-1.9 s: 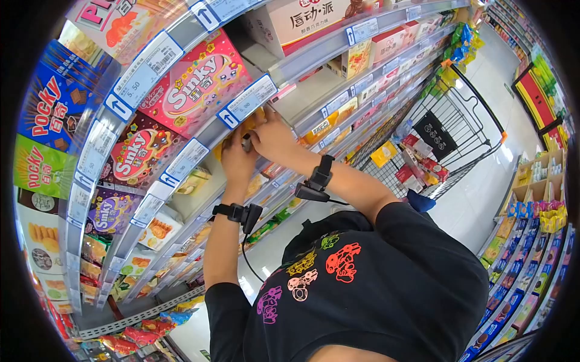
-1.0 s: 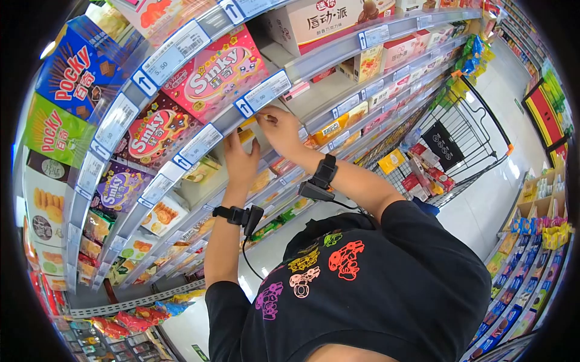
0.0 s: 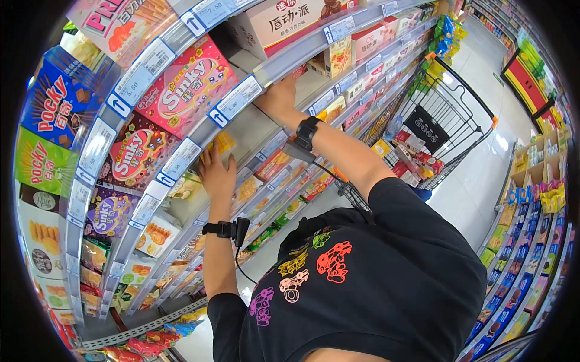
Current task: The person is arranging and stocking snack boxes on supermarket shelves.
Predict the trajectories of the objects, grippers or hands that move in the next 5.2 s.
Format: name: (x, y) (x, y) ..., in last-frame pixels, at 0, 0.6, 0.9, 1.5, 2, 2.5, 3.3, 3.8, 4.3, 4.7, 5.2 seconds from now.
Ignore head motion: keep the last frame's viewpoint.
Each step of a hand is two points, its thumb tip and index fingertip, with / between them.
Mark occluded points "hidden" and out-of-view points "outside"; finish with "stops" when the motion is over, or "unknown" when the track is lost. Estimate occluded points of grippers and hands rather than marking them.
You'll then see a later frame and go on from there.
yellow snack box stack: (220, 145) (219, 148) (217, 148) (216, 148) (217, 149) (215, 150) (203, 165) (209, 156) (198, 171) (212, 155) (215, 154)
left hand: (230, 158)/(214, 139) (229, 159)/(213, 141) (229, 159)/(213, 141) (229, 159)/(213, 143) (228, 159)/(213, 142) (231, 161)/(214, 143) (206, 185)/(197, 176) (192, 185)/(161, 198) stops
right hand: (254, 93)/(277, 70) (251, 98)/(275, 74) (252, 102)/(270, 76) (247, 113)/(259, 87) (233, 132)/(247, 101) (238, 137)/(254, 105) (210, 176)/(196, 155) (211, 170)/(211, 143) (202, 187)/(202, 158) (217, 163)/(215, 141) (222, 166)/(211, 141)

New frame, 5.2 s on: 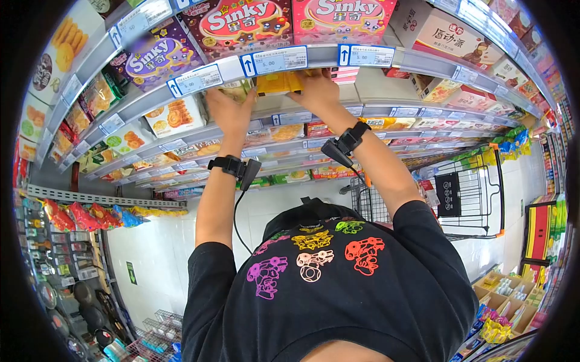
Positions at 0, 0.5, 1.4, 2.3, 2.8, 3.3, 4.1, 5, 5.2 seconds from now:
yellow snack box stack: (271, 84) (273, 83) (269, 80) (263, 82) (262, 82) (267, 86) stops
pale green snack box stack: (235, 91) (235, 91) (233, 92) (233, 92) (233, 92) (233, 92) (223, 95) stops
left hand: (254, 91)/(211, 81) (252, 91)/(207, 85) (283, 98)/(286, 73) (284, 95)/(281, 74) (286, 95)/(277, 76) (327, 92)/(323, 71) (231, 94)/(194, 90) (232, 114)/(203, 98) (250, 113)/(232, 91)
right hand: (292, 96)/(298, 69) (295, 93)/(309, 68) (293, 93)/(301, 71) (302, 93)/(300, 75) (349, 80)/(354, 70) (349, 88)/(363, 70) (252, 97)/(251, 77) (256, 100)/(262, 75) (261, 105)/(265, 84)

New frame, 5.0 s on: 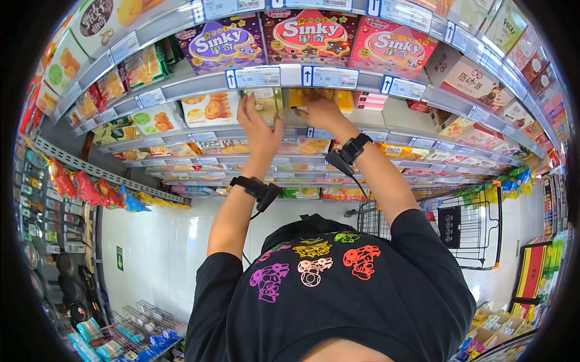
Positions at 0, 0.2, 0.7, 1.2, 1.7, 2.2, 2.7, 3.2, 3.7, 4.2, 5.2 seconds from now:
left hand: (275, 117)/(254, 96) (293, 120)/(283, 95) (326, 123)/(324, 102) (319, 125)/(319, 107) (314, 141)/(314, 122) (311, 146)/(311, 126) (312, 146)/(311, 128) (311, 146)/(313, 130) (313, 140)/(315, 126) (321, 142)/(325, 131) (330, 138)/(329, 120)
right hand: (296, 110)/(304, 89) (299, 115)/(305, 97) (329, 112)/(326, 93) (338, 110)/(331, 95) (347, 139)/(348, 128) (343, 143)/(346, 130) (343, 143)/(347, 127) (342, 144)/(344, 130) (341, 143)/(341, 128) (348, 141)/(351, 129) (355, 143)/(358, 129)

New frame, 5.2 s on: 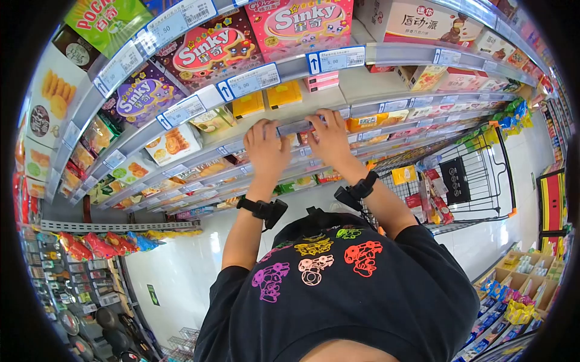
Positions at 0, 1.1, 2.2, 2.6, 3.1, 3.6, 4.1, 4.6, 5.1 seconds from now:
left hand: (283, 137)/(275, 120) (273, 120)/(262, 105) (317, 102)/(305, 85) (317, 101)/(303, 85) (316, 100)/(304, 82) (319, 97)/(311, 86) (320, 97)/(303, 73) (320, 102)/(304, 73) (320, 100)/(306, 81)
right hand: (312, 133)/(309, 118) (288, 112)/(288, 97) (326, 93)/(342, 75) (330, 89)/(346, 75) (337, 88)/(345, 75) (336, 89)/(342, 75) (338, 86)/(348, 69) (339, 86)/(348, 68) (337, 89)/(346, 75)

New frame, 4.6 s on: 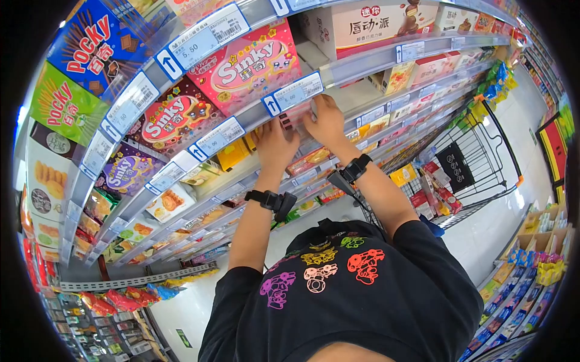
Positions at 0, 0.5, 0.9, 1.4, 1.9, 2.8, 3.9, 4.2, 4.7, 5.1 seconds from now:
yellow snack box stack: (233, 154) (233, 154) (233, 154) (233, 154) (229, 156) (223, 146) (227, 150) stops
yellow snack box stack: (253, 139) (253, 139) (253, 139) (263, 135) (249, 138) (244, 131) (255, 128) (257, 128) (262, 132) (262, 132)
left hand: (295, 134)/(273, 109) (295, 132)/(276, 117) (296, 134)/(276, 119) (283, 141)/(256, 127) (265, 153)/(245, 135) (246, 161)/(240, 147) stops
right hand: (308, 114)/(313, 93) (308, 116)/(314, 100) (308, 117)/(314, 105) (319, 111)/(323, 90) (262, 154)/(253, 145) (251, 154)/(244, 141) (249, 152)/(243, 139) (251, 152)/(243, 138) (279, 150)/(268, 132) (282, 149)/(267, 124)

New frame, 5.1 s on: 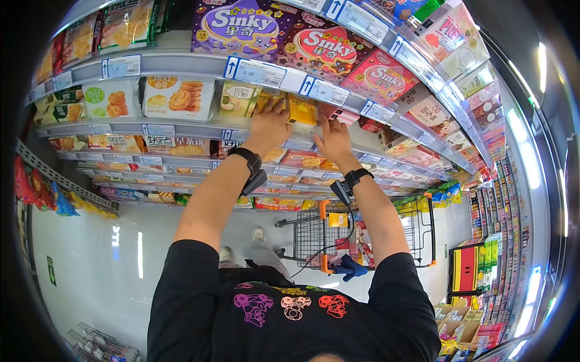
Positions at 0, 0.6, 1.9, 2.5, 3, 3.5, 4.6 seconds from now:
red snack box: (370, 125) (370, 125) (370, 125) (369, 129) hidden hidden (351, 126)
left hand: (285, 124)/(283, 112) (285, 123)/(284, 113) (285, 124)/(287, 112) (364, 139)/(365, 126) (375, 125)/(373, 120) (355, 119)/(354, 113) (375, 134)/(373, 129)
right hand: (316, 136)/(322, 112) (336, 128)/(366, 123) (340, 129)/(370, 125) (397, 129)/(393, 127) (391, 120)/(384, 117) (379, 124)/(371, 123) (371, 118)/(369, 117)

